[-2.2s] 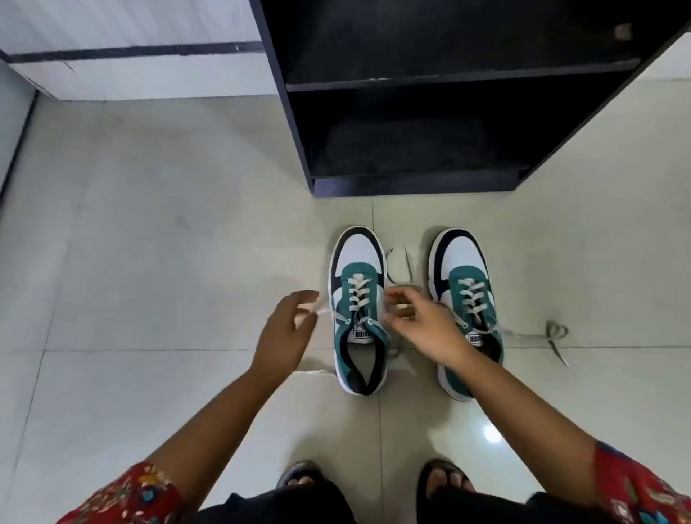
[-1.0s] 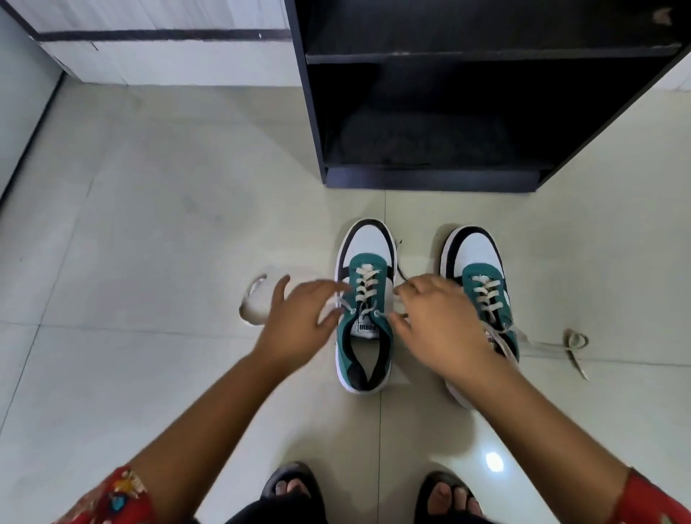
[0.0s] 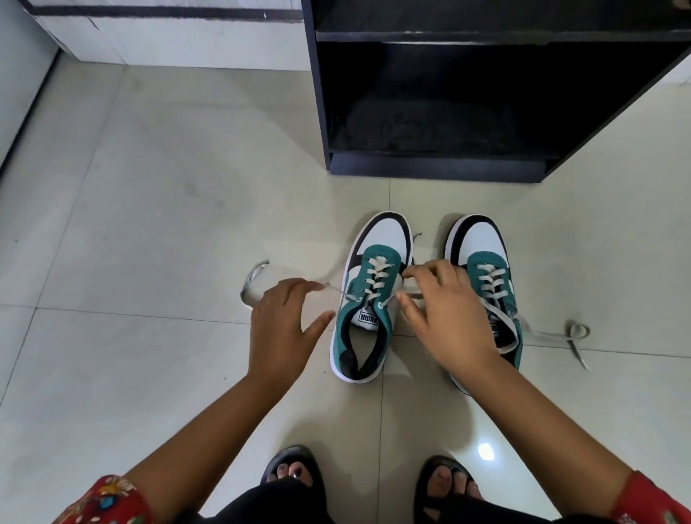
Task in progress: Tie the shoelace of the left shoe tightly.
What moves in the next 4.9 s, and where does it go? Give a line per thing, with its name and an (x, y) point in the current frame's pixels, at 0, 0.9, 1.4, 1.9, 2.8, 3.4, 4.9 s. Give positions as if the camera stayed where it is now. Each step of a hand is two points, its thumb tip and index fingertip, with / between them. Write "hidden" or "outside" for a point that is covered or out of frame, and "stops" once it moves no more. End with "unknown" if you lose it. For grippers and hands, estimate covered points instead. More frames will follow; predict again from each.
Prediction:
left hand: (330, 308)/(322, 292) (335, 290)/(348, 288) (356, 252)/(385, 245) (348, 251)/(347, 269) (309, 300)/(314, 285) (345, 291)/(354, 283) (325, 248)/(350, 263)
right hand: (402, 290)/(408, 283) (404, 280)/(399, 302) (362, 277)/(357, 287) (378, 284)/(380, 256) (435, 321)/(430, 313) (372, 302)/(387, 311) (398, 261)/(378, 263)

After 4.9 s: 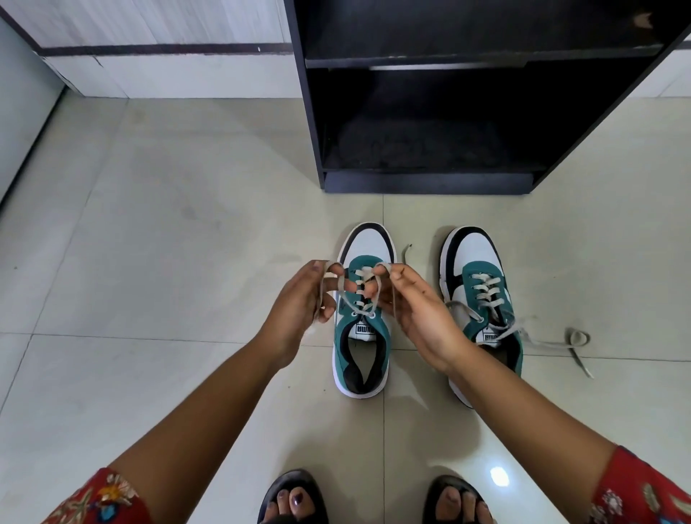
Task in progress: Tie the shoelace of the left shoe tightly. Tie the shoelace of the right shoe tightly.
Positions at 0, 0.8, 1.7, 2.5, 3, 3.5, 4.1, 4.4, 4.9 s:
teal, white and black sneaker: (364, 309) (364, 308) (365, 309) (364, 310) (364, 310) (363, 311) (341, 301) stops
left hand: (320, 262)/(345, 276) (356, 281)/(365, 283) (363, 294)/(342, 295) (313, 283)/(308, 297) (307, 289)/(302, 302) (320, 300)/(325, 305) (322, 290)/(273, 270) (430, 289)/(433, 265) (479, 314)/(484, 300)
right hand: (392, 273)/(372, 275) (371, 288)/(369, 274) (391, 265)/(391, 295) (415, 293)/(414, 307) (400, 290)/(405, 303) (386, 306)/(384, 290) (414, 309)/(404, 294) (534, 316)/(519, 298) (527, 334)/(519, 328)

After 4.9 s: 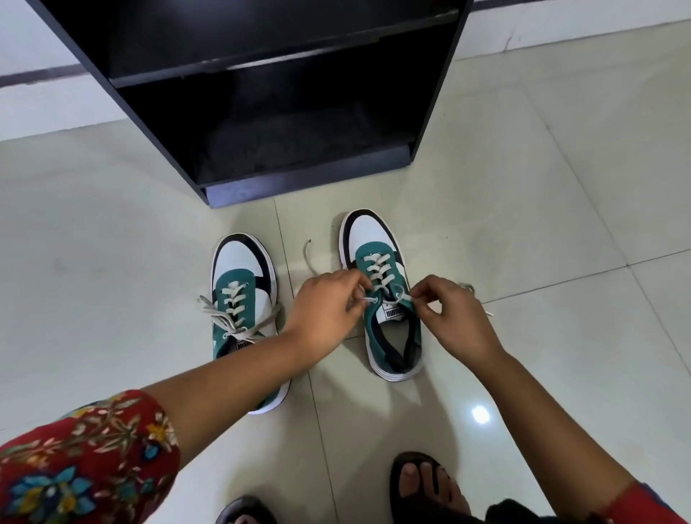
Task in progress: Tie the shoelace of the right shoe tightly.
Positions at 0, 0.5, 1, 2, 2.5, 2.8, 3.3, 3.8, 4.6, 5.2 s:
left hand: (369, 296)/(371, 281) (363, 284)/(337, 309) (335, 293)/(312, 317) (375, 275)/(382, 284) (360, 280)/(379, 284) (355, 272)/(367, 287) (374, 269)/(373, 257) (368, 267)/(368, 274) (362, 292)/(365, 274) (335, 302)/(348, 295)
right hand: (418, 301)/(410, 297) (415, 281)/(431, 309) (430, 289)/(456, 314) (413, 280)/(401, 277) (413, 285)/(404, 285) (411, 285)/(397, 285) (387, 291)/(396, 285) (384, 289)/(380, 291) (397, 290)/(398, 284) (412, 307)/(409, 303)

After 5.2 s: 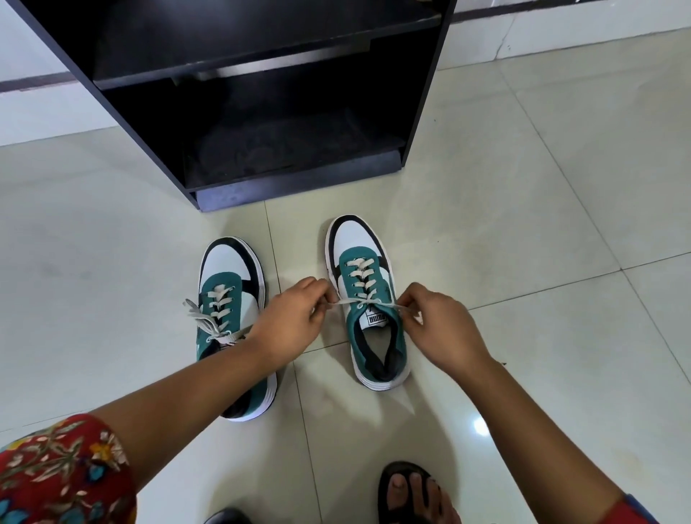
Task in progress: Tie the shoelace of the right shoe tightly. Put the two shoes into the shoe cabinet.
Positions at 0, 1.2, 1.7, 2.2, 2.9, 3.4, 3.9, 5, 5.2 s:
left hand: (323, 305)/(336, 298) (333, 267)/(345, 288) (364, 280)/(368, 262) (359, 272)/(363, 273) (366, 283)/(355, 279) (356, 278)/(350, 281) (330, 278)/(319, 284) (265, 381)/(240, 335) (263, 424)/(246, 384)
right hand: (400, 310)/(398, 306) (399, 270)/(386, 287) (381, 284)/(389, 273) (377, 286)/(378, 281) (390, 264)/(382, 276) (394, 279)/(385, 293) (411, 285)/(417, 308) (377, 393)/(373, 328) (370, 384)/(370, 353)

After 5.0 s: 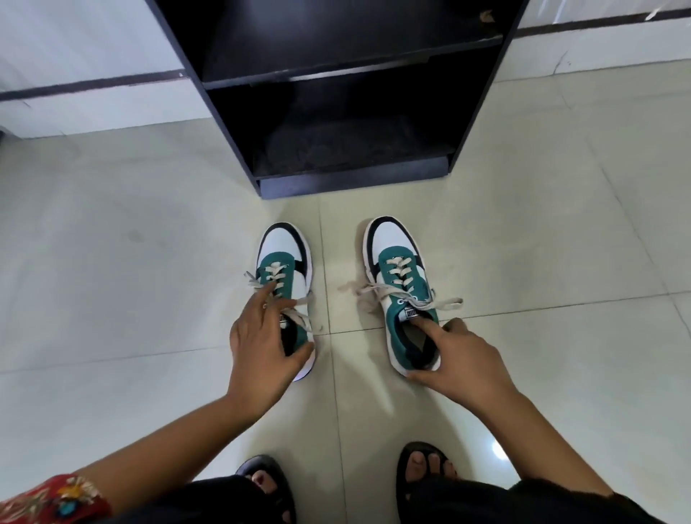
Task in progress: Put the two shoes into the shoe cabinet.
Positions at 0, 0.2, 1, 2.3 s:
teal, white and black sneaker: (283, 300) (281, 303) (174, 74) outside
teal, white and black sneaker: (402, 297) (400, 296) (370, 121) outside
left hand: (312, 344)/(294, 304) (306, 382)/(293, 348) (181, 252)/(95, 241) outside
right hand: (408, 371)/(410, 314) (402, 364)/(404, 337) (404, 258)/(422, 239) outside

